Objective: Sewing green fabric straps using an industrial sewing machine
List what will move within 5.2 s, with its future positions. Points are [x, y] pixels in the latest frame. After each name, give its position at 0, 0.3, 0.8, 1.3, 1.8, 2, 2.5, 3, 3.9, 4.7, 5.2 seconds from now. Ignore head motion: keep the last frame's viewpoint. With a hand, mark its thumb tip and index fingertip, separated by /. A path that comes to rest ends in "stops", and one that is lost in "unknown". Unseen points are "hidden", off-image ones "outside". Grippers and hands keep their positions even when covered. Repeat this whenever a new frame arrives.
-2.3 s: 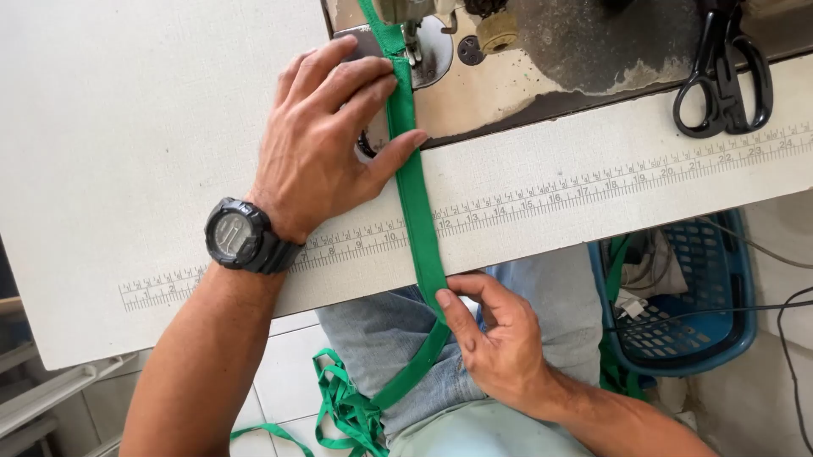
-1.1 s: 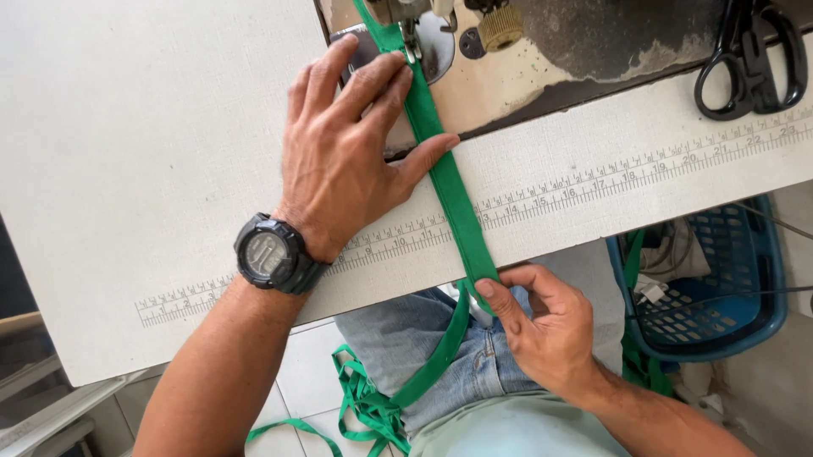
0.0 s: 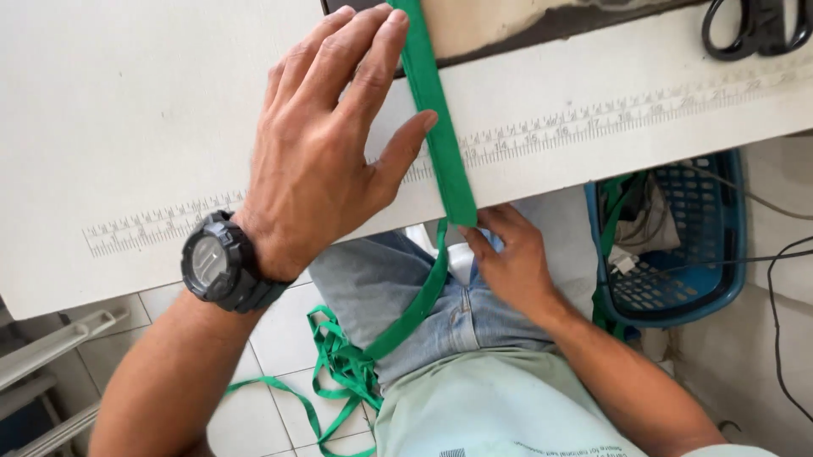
long green fabric strap: [453, 184] [568, 185] [499, 244] [505, 242] [460, 215] [468, 217] [451, 199] [445, 195] [437, 199] stops
left hand: [431, 115]/[400, 23] [445, 318]/[396, 317] [467, 289]/[471, 274] [458, 296]/[484, 287] [440, 275]/[436, 290] [461, 262]/[448, 260] [444, 158]/[457, 43] [440, 163]/[450, 39] [436, 166]/[444, 35] [437, 163]/[445, 29] [439, 161]/[444, 28]
right hand: [466, 229]/[459, 215] [507, 208]/[503, 201] [524, 345]/[501, 337] [518, 383]/[480, 363] [485, 319]/[459, 297] [480, 324]/[457, 283] [464, 322]/[445, 319] [471, 342]/[450, 329] [450, 341]/[428, 331] [448, 331]/[427, 316] [444, 330]/[424, 313]

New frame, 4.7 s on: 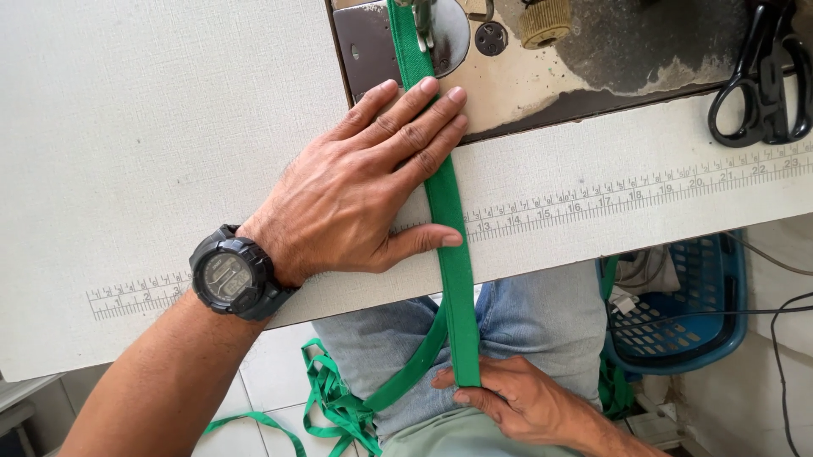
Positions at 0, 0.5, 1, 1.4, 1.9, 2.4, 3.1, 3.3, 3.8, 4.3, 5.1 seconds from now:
right hand: [459, 397]/[438, 380] [456, 396]/[435, 376] [457, 390]/[431, 369] [457, 384]/[430, 366] [461, 373]/[430, 358] [465, 356]/[446, 330] [466, 345]/[457, 333] [465, 343]/[454, 334] [468, 367]/[449, 364] [457, 377]/[445, 366] [462, 384]/[445, 362]

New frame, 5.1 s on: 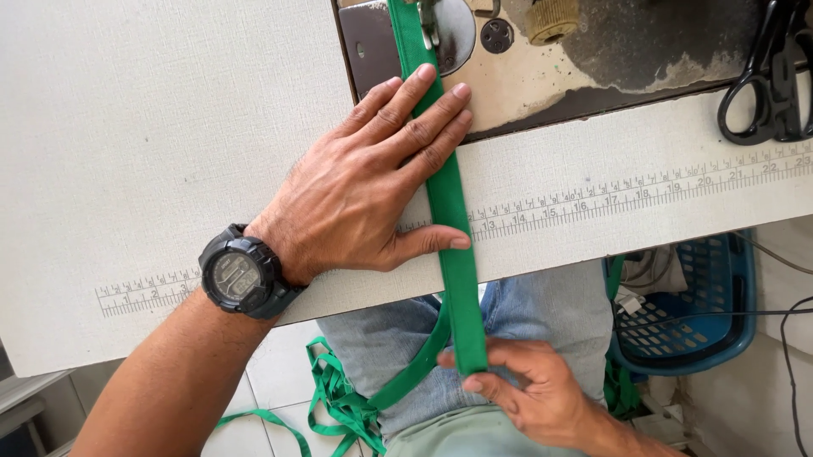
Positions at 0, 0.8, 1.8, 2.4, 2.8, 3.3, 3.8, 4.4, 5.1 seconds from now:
long green fabric strap: [459, 267] [466, 265] [465, 266] [463, 268] [461, 268] [459, 267] [466, 268] [460, 214] [445, 243]
left hand: [467, 251]/[474, 115] [469, 249]/[476, 112] [470, 251]/[476, 111] [465, 253]/[473, 112] [466, 254]/[474, 114] [466, 254]/[474, 113] [468, 253]/[476, 111] [470, 252]/[477, 112] [449, 208]/[473, 113]
right hand: [466, 383]/[449, 361] [483, 377]/[461, 366] [476, 379]/[452, 369] [467, 386]/[451, 378] [467, 379]/[447, 362] [467, 369]/[467, 362] [478, 346]/[491, 307] [475, 273]/[507, 318] [453, 248]/[462, 190]

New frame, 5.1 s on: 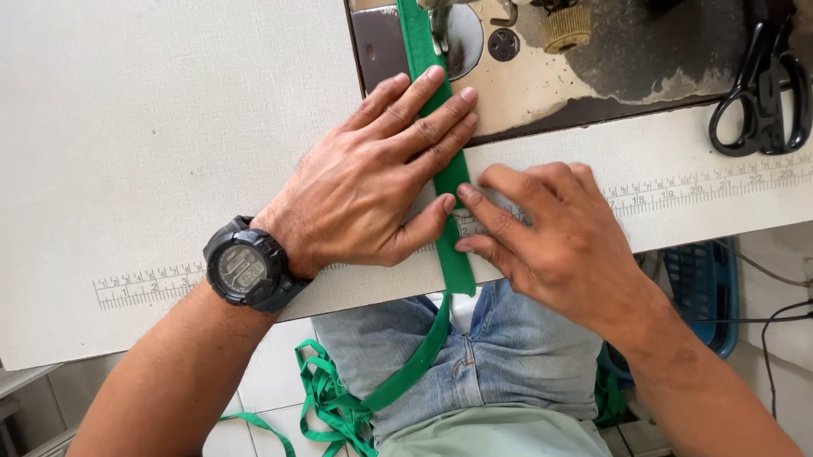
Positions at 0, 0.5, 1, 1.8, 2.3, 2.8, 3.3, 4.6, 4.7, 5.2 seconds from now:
long green fabric strap: [450, 241] [447, 245] [453, 245] [448, 229] [451, 241] [537, 240] [480, 227] [446, 233] [448, 233] [465, 217]
left hand: [455, 206]/[480, 116] [445, 186]/[470, 100] [443, 150]/[435, 105] [456, 153]/[428, 99] [444, 139]/[425, 55] [399, 99]/[408, 52] [436, 103]/[434, 74] [429, 75]/[432, 38] [430, 71]/[430, 35] [455, 98]/[441, 73]
right hand: [456, 246]/[467, 190] [443, 202]/[451, 152] [452, 162]/[451, 106] [483, 120]/[456, 90] [478, 313]/[485, 308] [535, 351]/[541, 296] [517, 302]/[497, 307] [450, 308]/[462, 267] [454, 306]/[470, 246] [479, 306]/[463, 275]

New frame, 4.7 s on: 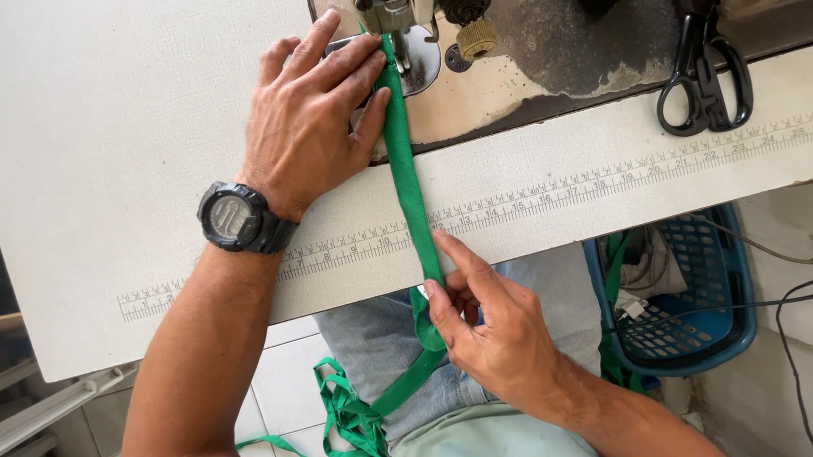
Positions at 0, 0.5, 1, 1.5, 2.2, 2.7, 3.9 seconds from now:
long green fabric strap: [418, 226] [431, 209] [434, 213] [436, 217] [449, 283] [463, 295] [461, 287]
left hand: [388, 87]/[386, 57] [412, 107]/[398, 88] [407, 93]/[393, 68] [411, 104]/[395, 67] [385, 228]/[381, 225] [450, 359]/[460, 331] [482, 324]/[482, 312]
right hand: [430, 292]/[438, 236] [450, 288]/[434, 262] [450, 274]/[446, 240] [448, 277]/[447, 238] [463, 357]/[481, 357] [467, 356]/[483, 299] [486, 374]/[460, 359]

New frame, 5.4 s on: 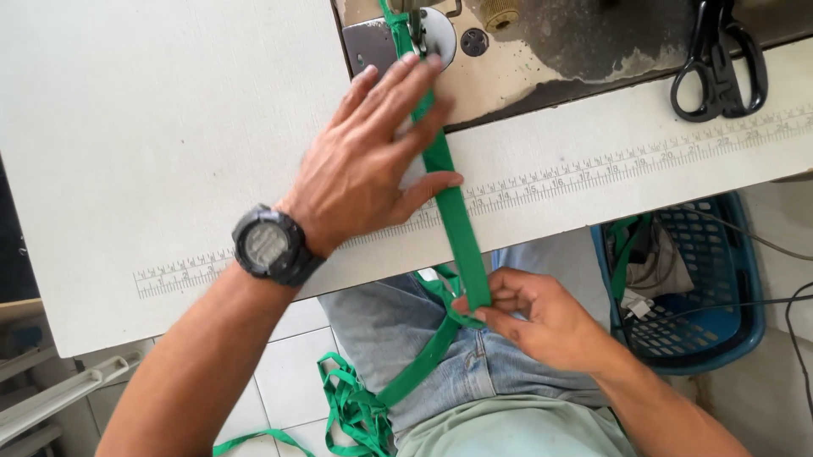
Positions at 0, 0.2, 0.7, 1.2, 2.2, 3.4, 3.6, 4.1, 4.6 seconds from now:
right hand: [477, 314]/[471, 308] [507, 307]/[506, 303] [497, 340]/[485, 350] [497, 367]/[483, 361] [464, 381]/[450, 373] [463, 351]/[445, 336] [459, 343]/[440, 335] [462, 319]/[440, 318] [458, 297]/[444, 292]

